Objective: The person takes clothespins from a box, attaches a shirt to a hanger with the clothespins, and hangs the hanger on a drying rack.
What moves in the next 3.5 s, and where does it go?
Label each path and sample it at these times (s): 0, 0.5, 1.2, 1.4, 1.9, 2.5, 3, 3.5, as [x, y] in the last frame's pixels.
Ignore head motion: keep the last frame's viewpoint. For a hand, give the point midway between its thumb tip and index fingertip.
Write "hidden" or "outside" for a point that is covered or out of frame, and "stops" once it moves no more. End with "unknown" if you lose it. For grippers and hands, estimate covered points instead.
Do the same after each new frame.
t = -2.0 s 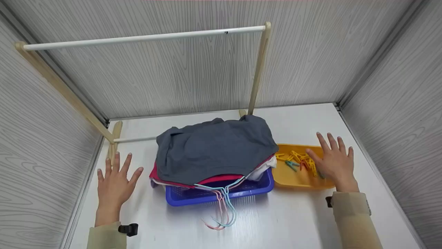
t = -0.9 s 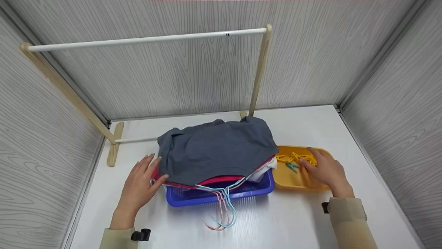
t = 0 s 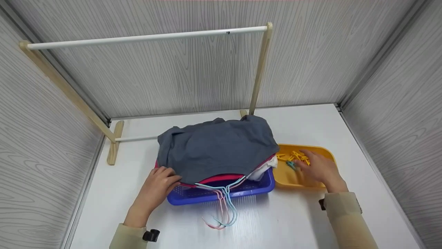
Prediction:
dark gray shirt: [216, 149] [216, 149] [216, 140] stops
teal wire hanger: [226, 187] [225, 187] [222, 160] [220, 155] [219, 145] [215, 134] [208, 129] [206, 126]
left hand: [178, 178] [176, 176] [172, 161] [172, 160] [172, 156] [168, 151] [161, 148] [162, 149]
right hand: [294, 152] [293, 152] [291, 150] [291, 149] [285, 157] [285, 158] [286, 156] [285, 152]

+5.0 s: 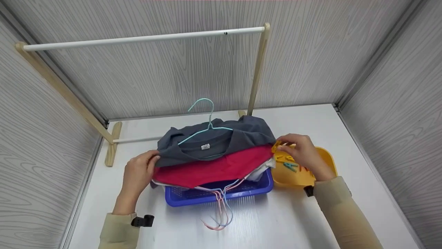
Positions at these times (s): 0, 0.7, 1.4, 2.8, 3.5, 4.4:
teal wire hanger: [210, 128] [219, 125] stops
yellow clothespin: [276, 147] [239, 154] [201, 154] [172, 148] stops
right hand: [273, 142] [237, 148] [196, 148] [168, 144] [167, 145] [179, 150]

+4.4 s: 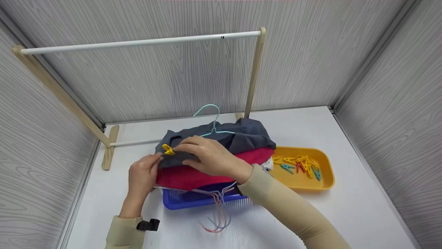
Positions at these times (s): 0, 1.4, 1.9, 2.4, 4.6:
right hand: [177, 153] [277, 138] [282, 145] [285, 151] [288, 164]

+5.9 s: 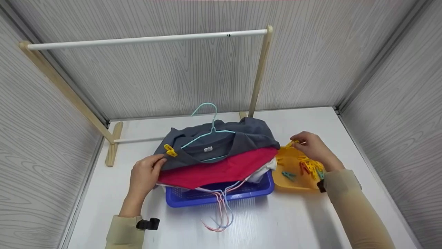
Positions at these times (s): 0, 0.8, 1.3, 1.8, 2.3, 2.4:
yellow clothespin: [293, 144] [283, 136] [275, 137] [261, 134] [255, 135] [254, 136]
right hand: [288, 139] [282, 133] [275, 132] [261, 130] [254, 130] [254, 130]

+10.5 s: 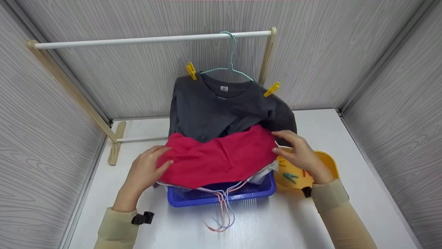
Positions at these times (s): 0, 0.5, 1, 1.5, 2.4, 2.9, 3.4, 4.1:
red shirt: [218, 159] [218, 159] [218, 159] [219, 158] [219, 151] [219, 148] stops
light blue wire hanger: [227, 192] [227, 192] [227, 192] [225, 190] [224, 166] [222, 148] [220, 143] [219, 140]
left hand: [170, 152] [171, 173] [173, 179] [173, 176] [167, 162] [168, 158] stops
right hand: [269, 138] [269, 149] [268, 152] [271, 157] [283, 156] [285, 157] [285, 164] [286, 172]

